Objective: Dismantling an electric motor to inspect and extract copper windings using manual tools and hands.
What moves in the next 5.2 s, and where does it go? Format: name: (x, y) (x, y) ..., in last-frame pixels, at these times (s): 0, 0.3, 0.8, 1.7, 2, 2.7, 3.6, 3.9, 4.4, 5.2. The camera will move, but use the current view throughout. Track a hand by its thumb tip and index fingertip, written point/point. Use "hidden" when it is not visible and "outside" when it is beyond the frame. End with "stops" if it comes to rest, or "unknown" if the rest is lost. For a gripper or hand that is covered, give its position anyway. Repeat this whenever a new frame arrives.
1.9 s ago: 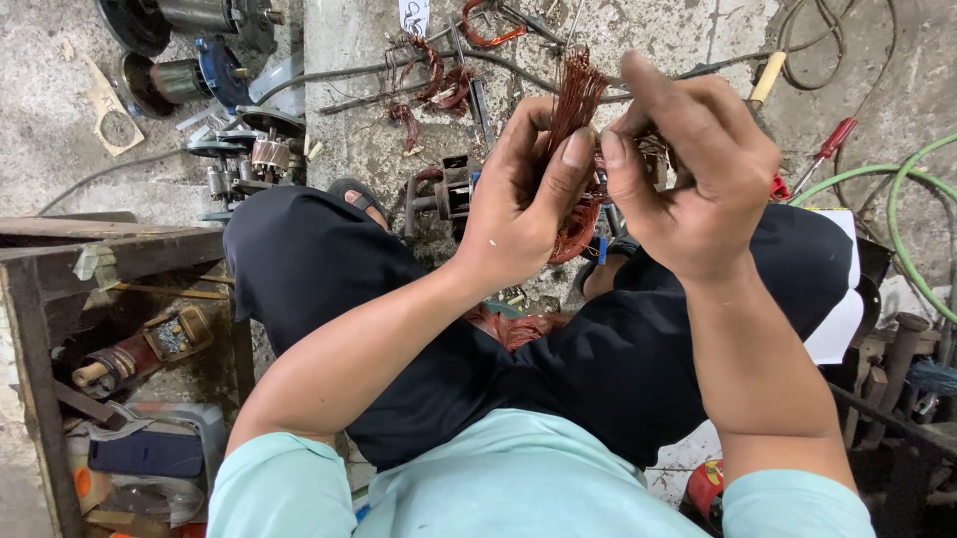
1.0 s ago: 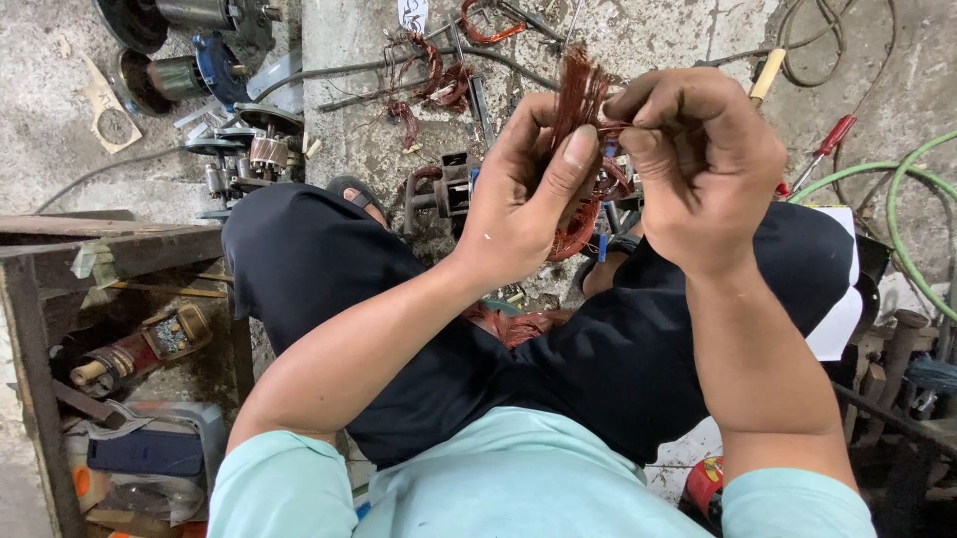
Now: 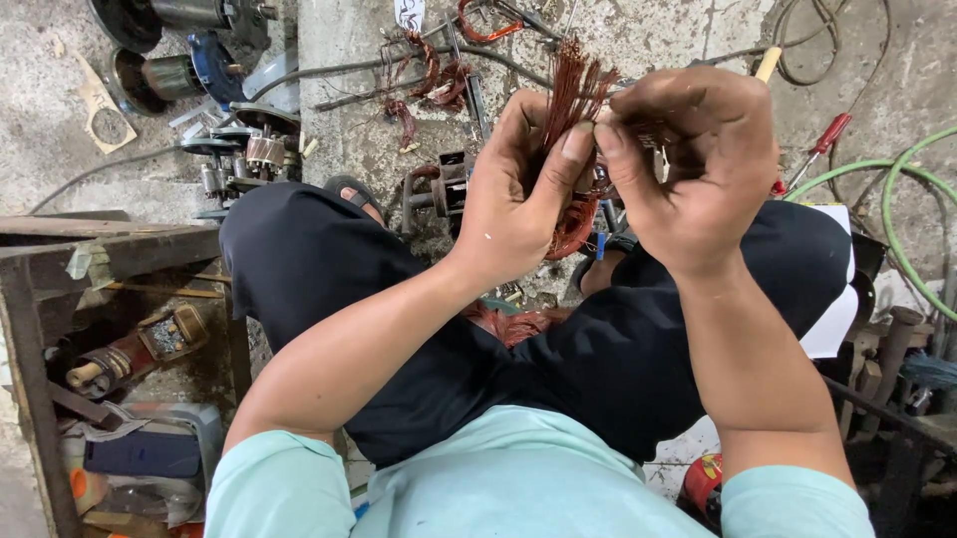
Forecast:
right hand: (608, 122)/(663, 87) (610, 125)/(647, 86) (630, 124)/(670, 127) (627, 118)/(660, 91) (632, 122)/(677, 122) (645, 119)/(664, 65) (636, 121)/(680, 130) (630, 116)/(655, 59) (627, 124)/(656, 71) (629, 131)/(660, 103)

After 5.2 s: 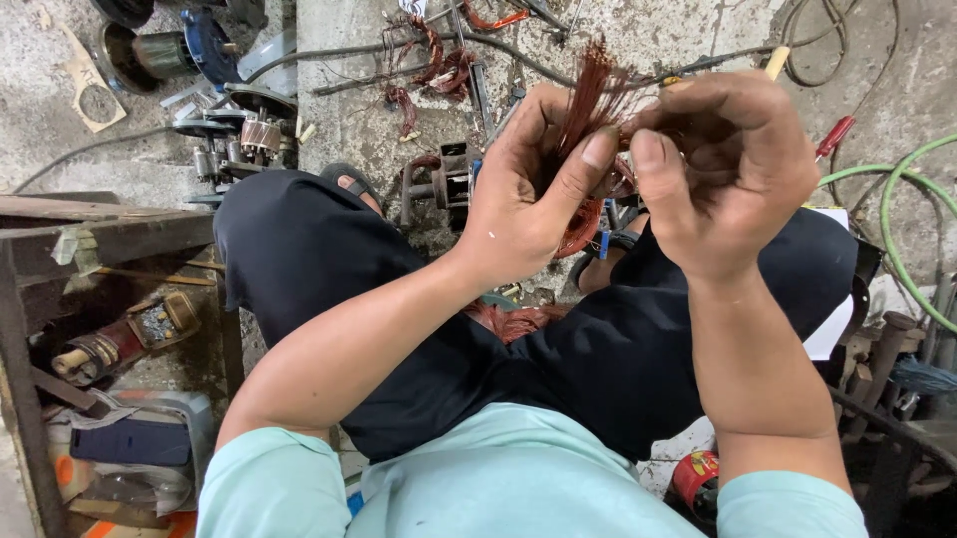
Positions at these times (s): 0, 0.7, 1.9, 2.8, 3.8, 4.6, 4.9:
right hand: (647, 130)/(680, 102) (646, 114)/(670, 74) (644, 121)/(687, 50) (651, 114)/(690, 68) (647, 115)/(663, 77) (643, 112)/(671, 66) (642, 122)/(683, 124)

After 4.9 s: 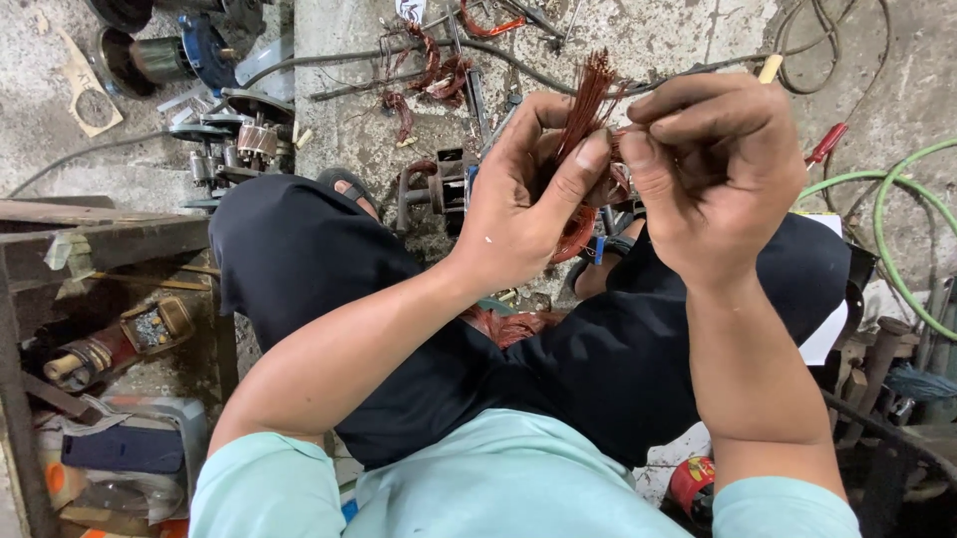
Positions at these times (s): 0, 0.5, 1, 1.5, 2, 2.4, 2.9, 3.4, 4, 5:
left hand: (599, 148)/(595, 143) (596, 149)/(591, 143) (596, 147)/(589, 144) (597, 152)/(592, 149) (607, 153)/(610, 146) (604, 152)/(608, 132) (605, 149)/(608, 126) (604, 149)/(607, 127) (597, 136)/(604, 122) (604, 142)/(608, 129)
right hand: (637, 131)/(677, 134) (633, 123)/(659, 98) (629, 126)/(652, 95) (635, 121)/(652, 66) (638, 124)/(673, 120) (643, 122)/(654, 65) (641, 120)/(656, 77) (638, 115)/(654, 74) (648, 121)/(691, 126) (628, 134)/(679, 141)

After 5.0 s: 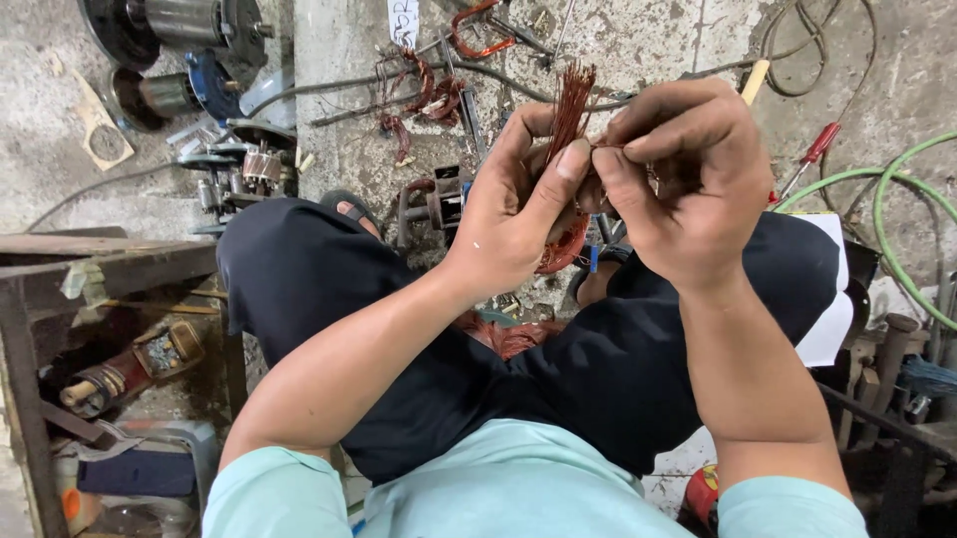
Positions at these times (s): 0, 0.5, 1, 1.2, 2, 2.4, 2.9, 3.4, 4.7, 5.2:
bundle of cut copper winding wire: (568, 129) (572, 129) (569, 126) (565, 117) (578, 113) (581, 118) (575, 118) (578, 108) stops
left hand: (578, 156)/(584, 143) (578, 158)/(589, 140) (582, 154)/(586, 141) (581, 143)/(580, 120) (576, 139)/(577, 130) (583, 146)/(584, 134) (578, 146)/(583, 130) (578, 136)/(586, 124) (577, 136)/(580, 126) (580, 137)/(585, 119)
right hand: (603, 147)/(650, 151) (616, 135)/(626, 88) (607, 145)/(640, 125) (600, 126)/(648, 142) (603, 125)/(637, 89) (604, 126)/(628, 83) (605, 126)/(647, 105) (644, 109)/(667, 70) (626, 108)/(641, 43) (623, 114)/(628, 71)

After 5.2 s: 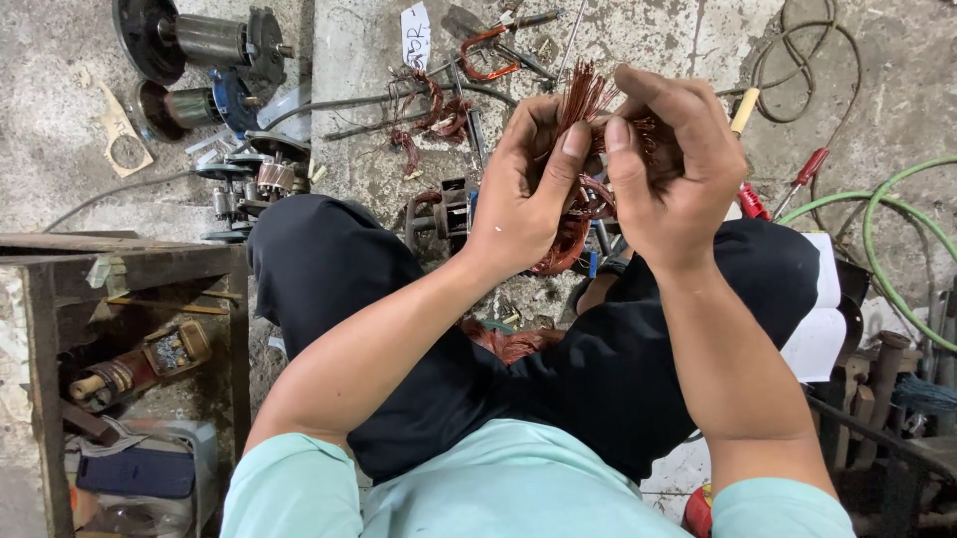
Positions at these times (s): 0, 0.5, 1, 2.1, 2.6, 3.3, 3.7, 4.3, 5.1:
right hand: (619, 117)/(623, 80) (614, 117)/(620, 81) (614, 116)/(630, 103) (618, 113)/(632, 102) (621, 116)/(618, 73) (617, 118)/(626, 92) (605, 124)/(648, 126) (603, 120)/(622, 88) (611, 120)/(625, 95)

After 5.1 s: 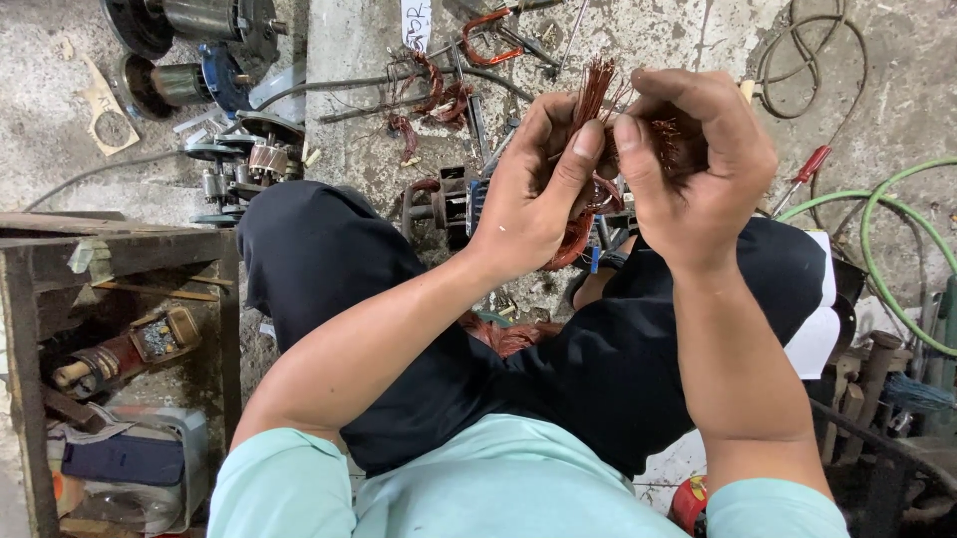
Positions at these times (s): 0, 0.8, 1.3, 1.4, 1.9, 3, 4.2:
bundle of cut copper winding wire: (588, 112) (585, 112) (588, 115) (587, 113) (595, 120) (589, 115) (598, 137)
left hand: (593, 136)/(600, 128) (591, 134)/(599, 126) (594, 138)/(601, 124) (594, 136)/(600, 127) (601, 145)/(606, 125) (595, 142)/(602, 121) (588, 159)/(592, 141)
right hand: (627, 112)/(643, 87) (620, 114)/(658, 98) (621, 111)/(656, 79) (621, 111)/(642, 97) (616, 116)/(653, 68) (617, 120)/(660, 128) (615, 153)/(646, 131)

